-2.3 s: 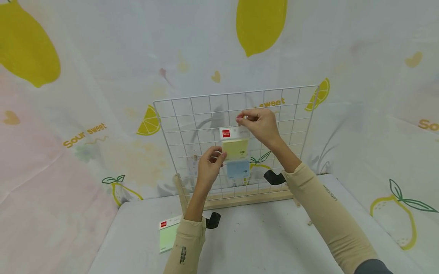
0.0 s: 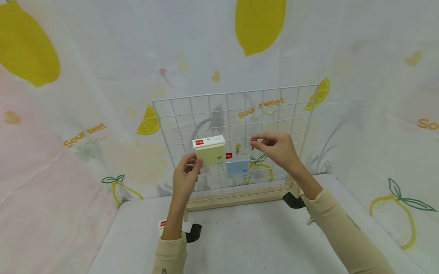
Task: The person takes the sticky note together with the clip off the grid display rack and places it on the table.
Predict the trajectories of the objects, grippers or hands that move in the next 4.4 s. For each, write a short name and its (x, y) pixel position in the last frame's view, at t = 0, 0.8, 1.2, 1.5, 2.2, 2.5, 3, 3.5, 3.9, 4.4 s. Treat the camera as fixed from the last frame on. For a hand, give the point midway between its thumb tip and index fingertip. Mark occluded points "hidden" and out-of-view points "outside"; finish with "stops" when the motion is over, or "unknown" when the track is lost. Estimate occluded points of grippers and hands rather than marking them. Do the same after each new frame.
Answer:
yellow sticky note pack: (210, 152) (195, 159) (189, 164) (186, 167) (180, 177) (176, 182) (174, 191) (172, 202) (170, 210) (167, 220)
pink heart clip: (253, 142) (261, 149) (268, 153) (272, 157) (279, 165) (283, 169) (287, 176) (292, 183) (296, 188) (299, 194)
left hand: (197, 159) (183, 168) (177, 172) (173, 175) (167, 185) (164, 190) (161, 197) (158, 207) (156, 214) (153, 223)
right hand: (249, 143) (257, 150) (263, 154) (268, 158) (275, 166) (280, 170) (283, 177) (288, 184) (292, 190) (295, 195)

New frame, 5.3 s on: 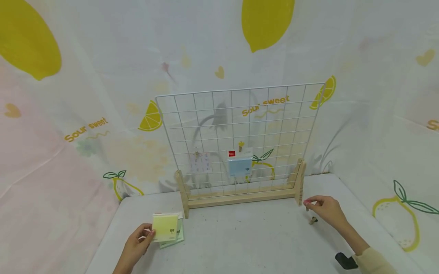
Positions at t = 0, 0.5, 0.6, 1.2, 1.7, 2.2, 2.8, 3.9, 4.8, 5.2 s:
yellow sticky note pack: (165, 228) (164, 231) (164, 231) (163, 236) stops
pink heart clip: (307, 205) (308, 209) (308, 209) (309, 213) stops
left hand: (150, 231) (150, 235) (149, 236) (148, 240) (148, 243) (148, 245) (146, 242) (147, 214) (153, 204) (156, 201)
right hand: (302, 204) (304, 208) (305, 209) (305, 212) (307, 213) (308, 214) (307, 211) (296, 193) (287, 185) (283, 182)

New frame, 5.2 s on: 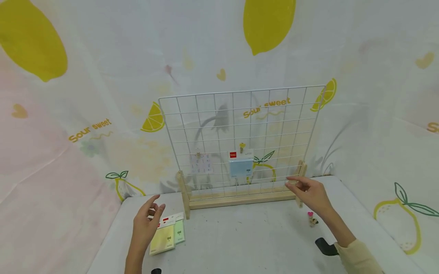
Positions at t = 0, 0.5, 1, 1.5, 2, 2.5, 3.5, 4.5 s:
left hand: (158, 201) (162, 196) (166, 192) (170, 189) (174, 184) (176, 181) (179, 175) (181, 171)
right hand: (284, 184) (275, 177) (267, 171) (261, 167) (253, 163) (246, 160) (231, 155) (218, 154)

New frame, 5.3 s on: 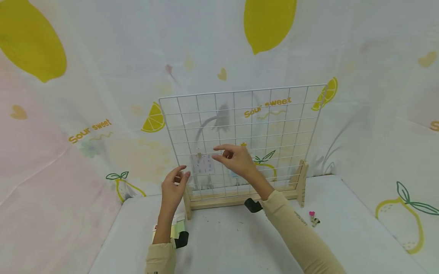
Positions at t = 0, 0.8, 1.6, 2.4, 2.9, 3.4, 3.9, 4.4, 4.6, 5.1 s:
right hand: (209, 154) (199, 153) (193, 151) (193, 151) (192, 151) (192, 152) (193, 152) stops

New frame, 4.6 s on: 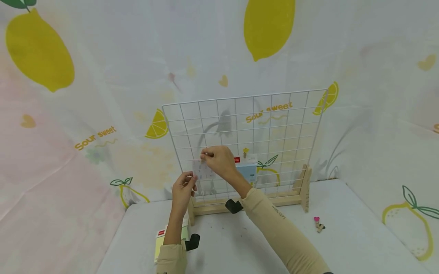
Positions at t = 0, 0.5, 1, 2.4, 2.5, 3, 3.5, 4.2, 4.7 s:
lilac patterned sticky note pad: (204, 170) (204, 170) (201, 171) (194, 176) (194, 177) (192, 180) (190, 185) (186, 189) (185, 191)
small wooden clip: (202, 160) (203, 158) (204, 161) (217, 165) (218, 165) (222, 169) (226, 170) (238, 174) (248, 175)
left hand: (192, 176) (192, 176) (190, 177) (182, 183) (181, 184) (180, 188) (177, 192) (173, 196) (172, 200)
right hand: (196, 156) (197, 154) (199, 156) (213, 162) (213, 162) (218, 166) (223, 168) (234, 173) (243, 176)

